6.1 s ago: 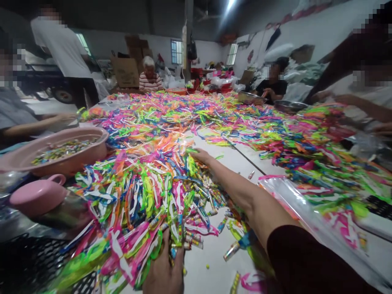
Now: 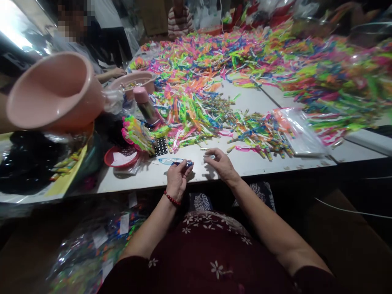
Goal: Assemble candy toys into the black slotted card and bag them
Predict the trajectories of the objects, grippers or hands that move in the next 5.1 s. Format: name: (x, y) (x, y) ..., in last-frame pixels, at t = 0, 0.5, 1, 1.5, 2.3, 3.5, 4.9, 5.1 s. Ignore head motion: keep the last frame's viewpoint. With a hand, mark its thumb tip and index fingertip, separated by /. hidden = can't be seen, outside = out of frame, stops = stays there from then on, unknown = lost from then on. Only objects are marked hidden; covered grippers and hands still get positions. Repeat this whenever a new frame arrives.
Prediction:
blue plastic toy: (176, 162) (186, 163) (184, 164) (187, 165) (200, 158) (235, 143) stops
pink plastic toy: hidden (175, 141) (175, 141) (175, 141) (175, 141) hidden (189, 195) (189, 195)
small candy tube: (209, 157) (205, 171) (204, 172) (206, 174) (218, 167) (249, 154) stops
left hand: (187, 159)/(184, 161) (196, 162)/(193, 164) (197, 163)/(193, 165) (200, 165)/(197, 165) (194, 165)/(193, 169) unknown
right hand: (204, 157)/(205, 154) (205, 171)/(202, 168) (205, 171)/(203, 171) (206, 174)/(205, 174) (220, 163)/(219, 166) (204, 160)/(203, 156) (212, 183)/(207, 182) (210, 186)/(206, 185)

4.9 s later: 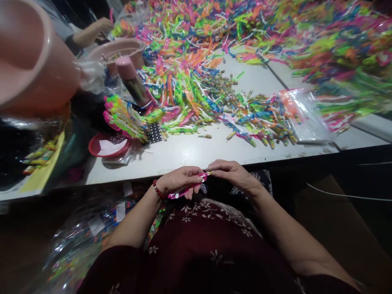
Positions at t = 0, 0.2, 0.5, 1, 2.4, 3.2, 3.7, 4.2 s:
pink plastic toy: (186, 188) (187, 187) (186, 184) (234, 119) stops
green plastic toy: (183, 129) (183, 129) (183, 129) (186, 126) (194, 183) (192, 186) (257, 123) hidden
small candy tube: (206, 136) (206, 136) (206, 136) (206, 136) (218, 164) (216, 173) hidden hidden
left hand: (207, 179)/(204, 182) (206, 182)/(203, 184) (207, 178)/(203, 182) (187, 130)/(190, 127) (214, 165)/(211, 170) (215, 175)/(207, 180) (178, 127)/(180, 126) (176, 133)/(173, 129)
right hand: (211, 174)/(206, 172) (209, 177)/(205, 175) (208, 173)/(204, 172) (235, 130)/(233, 125) (218, 163)/(216, 158) (216, 175)/(212, 172) (258, 126)/(258, 120) (199, 132)/(198, 132)

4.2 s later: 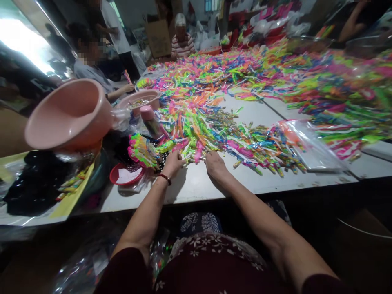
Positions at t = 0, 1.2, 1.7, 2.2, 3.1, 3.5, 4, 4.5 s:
lime green plastic toy: (183, 154) (194, 181) (196, 182) (201, 186) (196, 185) (253, 154) hidden hidden
left hand: (185, 162)/(182, 158) (200, 174)/(194, 175) (208, 181)/(202, 180) (210, 185)/(206, 184) (210, 186)/(206, 185) (202, 165)/(198, 168) (195, 156)/(193, 159) (212, 165)/(205, 157)
right hand: (207, 161)/(206, 160) (216, 195)/(214, 191) (220, 192)/(218, 188) (220, 194)/(218, 188) (217, 198)/(213, 192) (249, 162)/(251, 155) (212, 156)/(211, 155) (222, 164)/(221, 161)

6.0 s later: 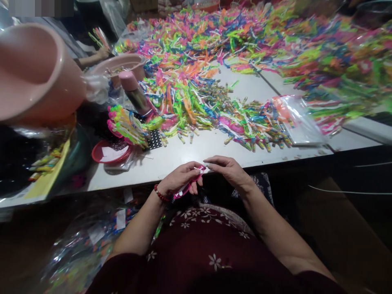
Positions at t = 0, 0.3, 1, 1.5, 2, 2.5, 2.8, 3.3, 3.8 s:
pink plastic toy: (187, 184) (187, 185) (185, 190) (229, 127) stops
yellow plastic toy: hidden hidden hidden hidden (172, 130) (184, 146) (188, 172) (186, 183) (189, 186)
small candy tube: (207, 164) (208, 170) (207, 176) hidden hidden hidden hidden hidden hidden
small candy tube: hidden hidden hidden hidden hidden (202, 144) (201, 155) (206, 166) (207, 172)
left hand: (203, 170)/(205, 170) (202, 173)/(205, 175) (205, 179)/(204, 185) (169, 138)/(171, 137) (175, 129)/(176, 127) (181, 153)/(178, 150) (197, 168)/(195, 166) (202, 170)/(201, 172) (204, 179)/(202, 181)
right hand: (208, 165)/(204, 162) (209, 169)/(205, 165) (207, 177)/(204, 175) (217, 138)/(215, 133) (201, 139)/(193, 132) (201, 142)/(199, 145) (198, 159)/(196, 158) (208, 166)/(203, 163) (210, 174)/(204, 171)

